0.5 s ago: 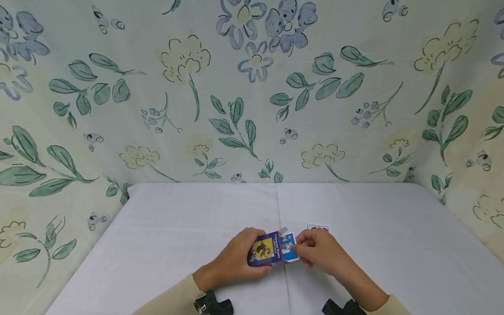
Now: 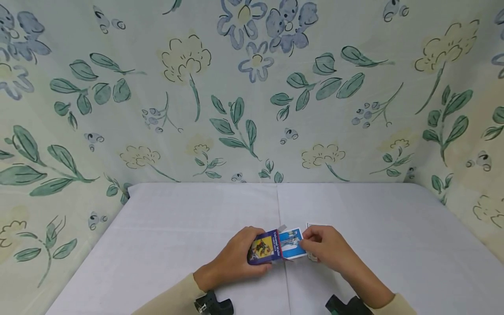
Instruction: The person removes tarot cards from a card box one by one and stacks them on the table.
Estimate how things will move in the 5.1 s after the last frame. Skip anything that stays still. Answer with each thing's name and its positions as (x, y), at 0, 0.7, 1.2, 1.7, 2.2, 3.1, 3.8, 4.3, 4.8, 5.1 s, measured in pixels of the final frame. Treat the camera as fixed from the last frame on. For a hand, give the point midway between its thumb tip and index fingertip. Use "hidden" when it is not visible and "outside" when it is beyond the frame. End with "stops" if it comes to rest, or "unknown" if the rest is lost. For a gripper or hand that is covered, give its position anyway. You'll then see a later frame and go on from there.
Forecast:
blue Hermit tarot card: (291, 244) (294, 241) (296, 238) (299, 234) (305, 228) (317, 220) (327, 211) (329, 222) (325, 226) (326, 231)
right hand: (303, 243) (311, 240) (316, 237) (323, 231) (328, 227) (341, 218) (344, 217) (342, 218) (342, 219) (342, 222)

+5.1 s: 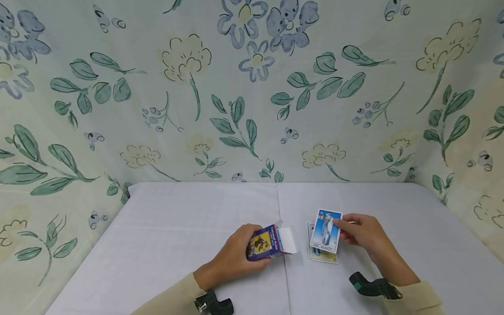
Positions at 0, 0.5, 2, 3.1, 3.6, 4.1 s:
blue Hermit tarot card: (326, 231) (325, 239) (323, 242) stops
right hand: (342, 222) (338, 230) (336, 237) stops

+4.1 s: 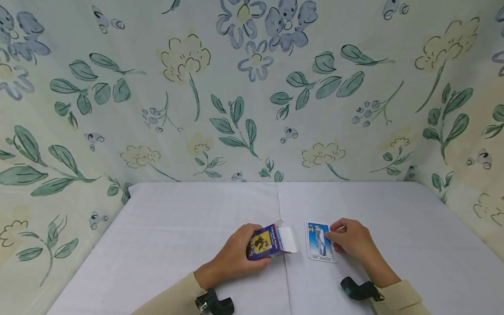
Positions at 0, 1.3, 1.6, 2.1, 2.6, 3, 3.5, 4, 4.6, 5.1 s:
right hand: (335, 235) (320, 226) (314, 227) (304, 235) (300, 240) (298, 242) (290, 249) (290, 251) (293, 250) (298, 244)

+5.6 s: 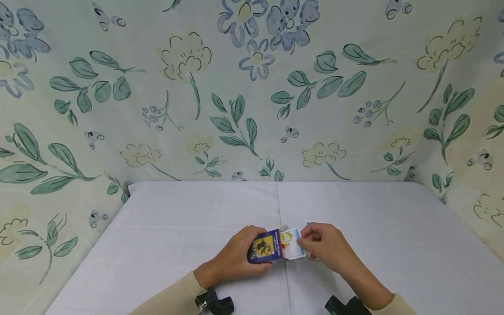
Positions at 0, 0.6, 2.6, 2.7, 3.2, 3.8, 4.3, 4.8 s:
yellow illustrated tarot card: (291, 244) (293, 243) (297, 238) (297, 238) (301, 236) stops
right hand: (302, 242) (306, 238) (315, 231) (315, 230) (321, 225) (322, 222) (320, 220) (317, 225)

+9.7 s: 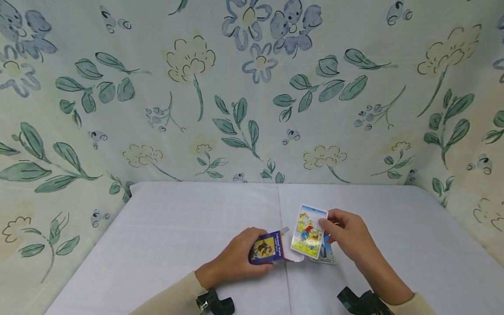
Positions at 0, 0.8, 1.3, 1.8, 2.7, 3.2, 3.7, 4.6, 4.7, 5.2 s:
yellow illustrated tarot card: (310, 232) (322, 226) (323, 226) (324, 233) (321, 242) stops
right hand: (324, 222) (336, 215) (339, 216) (337, 221) (333, 230) (334, 233) stops

